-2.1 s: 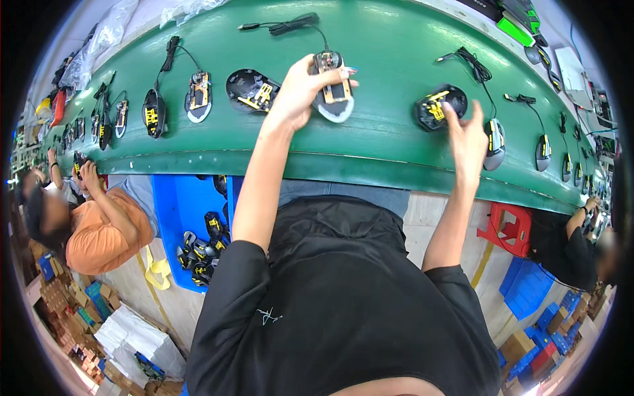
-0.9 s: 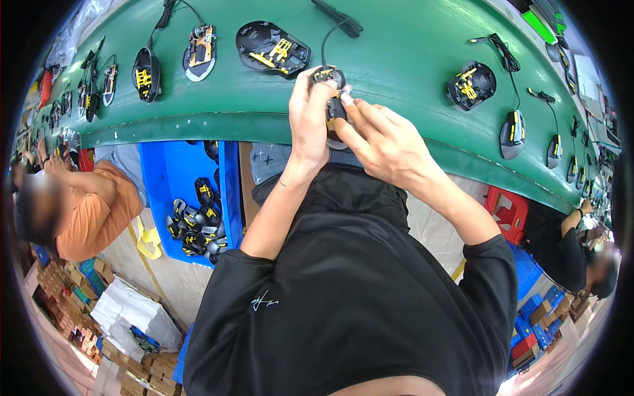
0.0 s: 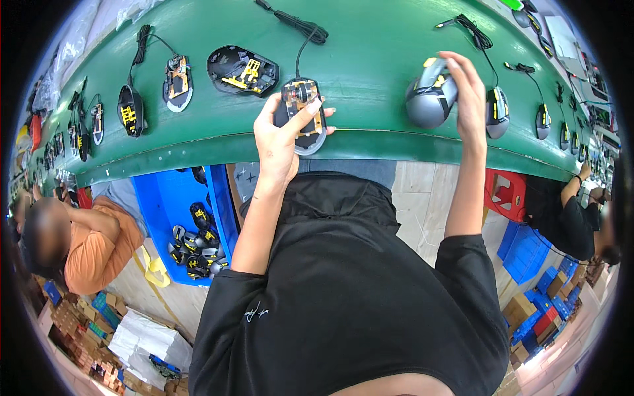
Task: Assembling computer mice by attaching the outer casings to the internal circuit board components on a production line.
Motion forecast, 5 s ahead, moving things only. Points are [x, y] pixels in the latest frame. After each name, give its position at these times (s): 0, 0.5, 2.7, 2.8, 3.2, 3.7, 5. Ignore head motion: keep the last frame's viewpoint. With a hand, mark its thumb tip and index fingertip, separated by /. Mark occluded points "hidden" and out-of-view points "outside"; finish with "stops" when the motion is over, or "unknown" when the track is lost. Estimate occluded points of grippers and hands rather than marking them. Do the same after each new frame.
wired mouse base with circuit board: [302, 116] [297, 114] [238, 163] [240, 161] [233, 162] [206, 160] [236, 160]
black and yellow mouse top casing: [432, 94] [419, 84] [260, 152] [263, 149] [256, 149] [223, 164] [240, 172]
left hand: [317, 104]/[308, 91] [305, 100]/[302, 86] [243, 129]/[266, 117] [227, 120]/[264, 110] [212, 117]/[253, 110] [257, 155]/[247, 127] [278, 186]/[259, 143]
right hand: [454, 60]/[441, 53] [408, 84]/[433, 64] [461, 278]/[508, 245] unknown

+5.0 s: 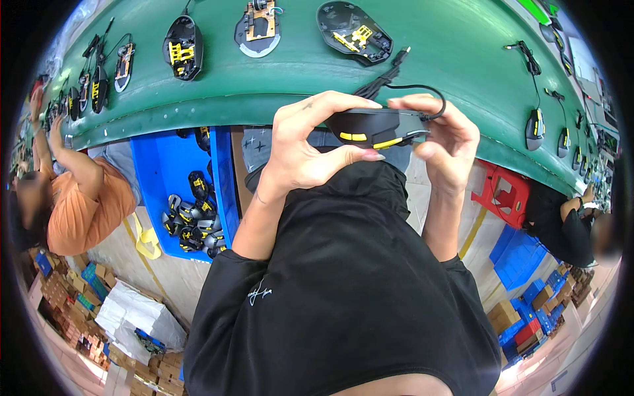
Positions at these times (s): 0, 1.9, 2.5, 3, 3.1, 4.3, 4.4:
wired mouse base with circuit board: [376, 119] [463, 41] [480, 78] [493, 84] stops
black and yellow mouse top casing: [374, 132] [464, 32] [481, 73] [493, 79] stops
wired mouse base with circuit board: [258, 28] [258, 28] [262, 24] [270, 52] [270, 57] [255, 97] [252, 98]
left hand: [375, 154]/[373, 109] [342, 68]/[345, 64] [277, 25]/[235, 16] [290, 46]/[280, 33] [293, 54]/[281, 38] [238, 69]/[281, 70] [235, 69]/[278, 70]
right hand: [407, 144]/[409, 103] [461, 49]/[485, 27] [489, 82]/[510, 84] [306, 31]/[315, 35] [299, 36]/[307, 44] [269, 48]/[283, 45] [266, 51]/[279, 46]

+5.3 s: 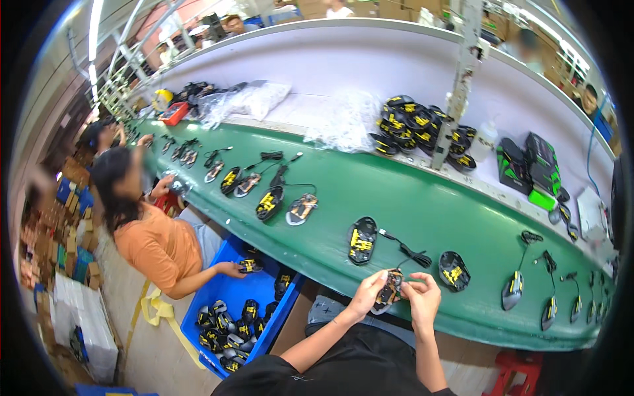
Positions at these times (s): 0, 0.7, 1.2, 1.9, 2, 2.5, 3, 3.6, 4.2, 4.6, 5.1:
wired mouse base with circuit board: [387, 290] [385, 281] [376, 281] [391, 289] [390, 291] [388, 287] [383, 282] [375, 286] [368, 278] [378, 279] [388, 289]
black and yellow mouse top casing: [454, 270] [454, 270] [454, 270] [458, 273] [462, 272] [457, 284] [442, 268] [378, 280] [368, 272] [373, 281] [384, 290]
left hand: [385, 272]/[399, 270] [389, 265]/[397, 267] [390, 274]/[387, 268] [393, 282]/[393, 268] [393, 284]/[395, 270] [393, 282]/[393, 267] [390, 278]/[390, 264] [372, 264]/[389, 256] [382, 270]/[380, 259] [382, 292]/[383, 273] [376, 279]/[382, 273]
right hand: [405, 282]/[412, 275] [398, 281]/[398, 283] [385, 304]/[382, 296] [452, 280]/[480, 264] [460, 278]/[482, 268] [457, 280]/[479, 275] [444, 270]/[464, 252] [373, 293]/[395, 269] [372, 302]/[386, 272] [391, 293]/[399, 276] [386, 294]/[400, 283]

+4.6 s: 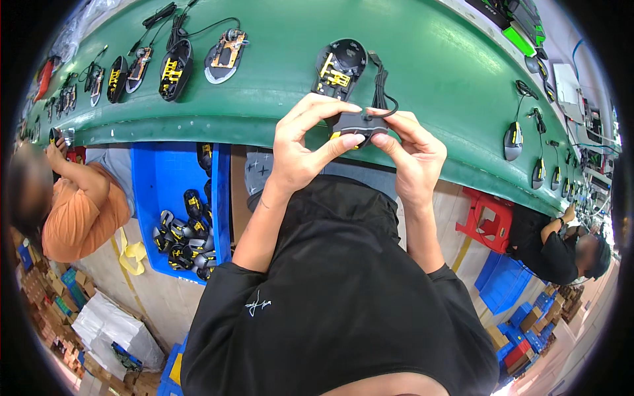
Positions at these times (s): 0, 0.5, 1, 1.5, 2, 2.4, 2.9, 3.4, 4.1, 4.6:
wired mouse base with circuit board: [359, 123] [376, 137] [508, 112] [458, 123] stops
black and yellow mouse top casing: [357, 133] [374, 142] [509, 108] [457, 120] stops
wired mouse base with circuit board: [225, 55] [225, 55] [225, 55] [245, 56] [258, 80] [265, 120] [278, 131] [279, 128] [272, 126] [274, 118]
left hand: [359, 139]/[354, 110] [346, 120]/[350, 109] [313, 86]/[320, 83] [253, 60]/[231, 46] [273, 71]/[246, 59] [269, 106]/[269, 91] [256, 107]/[287, 101] [259, 109]/[289, 108] [260, 109]/[275, 99] [279, 101]/[281, 91]
right hand: [372, 137]/[379, 111] [366, 142]/[381, 121] [529, 111]/[509, 109] [503, 123]/[507, 123] [536, 215]/[542, 203] [539, 248]/[537, 241] [410, 96]/[391, 100] [307, 110]/[316, 101] [302, 139]/[301, 135] [353, 112]/[358, 95]

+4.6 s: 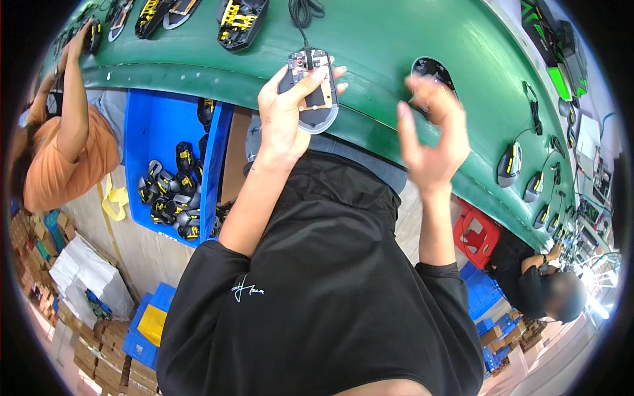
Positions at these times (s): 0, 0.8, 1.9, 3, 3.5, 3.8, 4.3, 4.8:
wired mouse base with circuit board: [312, 90] [352, 106] [346, 111] [359, 114] [347, 124] [354, 135] [364, 152] [359, 154]
black and yellow mouse top casing: [432, 79] [426, 81] [348, 102] [358, 120] [348, 131] [354, 142] [365, 159] [360, 159]
left hand: [321, 71]/[324, 58] [361, 93]/[358, 71] [366, 98]/[353, 74] [312, 100]/[333, 81] [335, 145]/[333, 106] [345, 157]/[356, 125] [361, 173]/[367, 144] [352, 173]/[360, 142]
right hand: [403, 108]/[416, 93] [411, 86]/[437, 60] [334, 147]/[360, 93] [348, 148]/[378, 108] [340, 161]/[367, 124] [355, 170]/[381, 135] [347, 170]/[366, 126] [345, 181]/[382, 138]

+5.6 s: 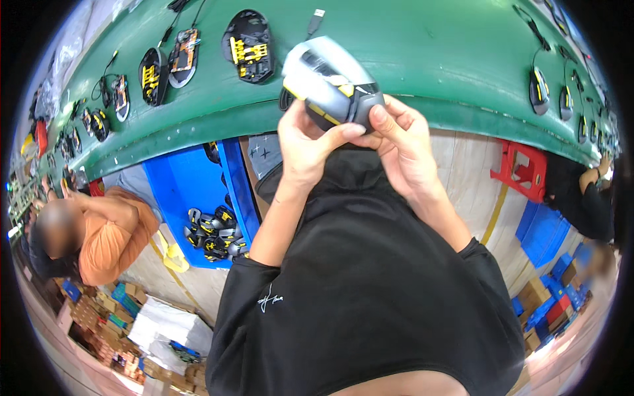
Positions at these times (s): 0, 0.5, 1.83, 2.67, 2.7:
wired mouse base with circuit board: [332, 97] [397, 40] [481, 66] stops
black and yellow mouse top casing: [334, 86] [399, 30] [481, 60] stops
wired mouse base with circuit board: [183, 57] [183, 57] [212, 46] [288, 111] [286, 113]
left hand: [360, 130]/[333, 83] [406, 78]/[399, 50] [228, 43]/[189, 38] [272, 80]/[307, 77] [266, 79]/[308, 80]
right hand: [377, 108]/[357, 98] [456, 49]/[416, 41] [324, 33]/[353, 25] [283, 51]/[286, 47] [285, 53]/[285, 49]

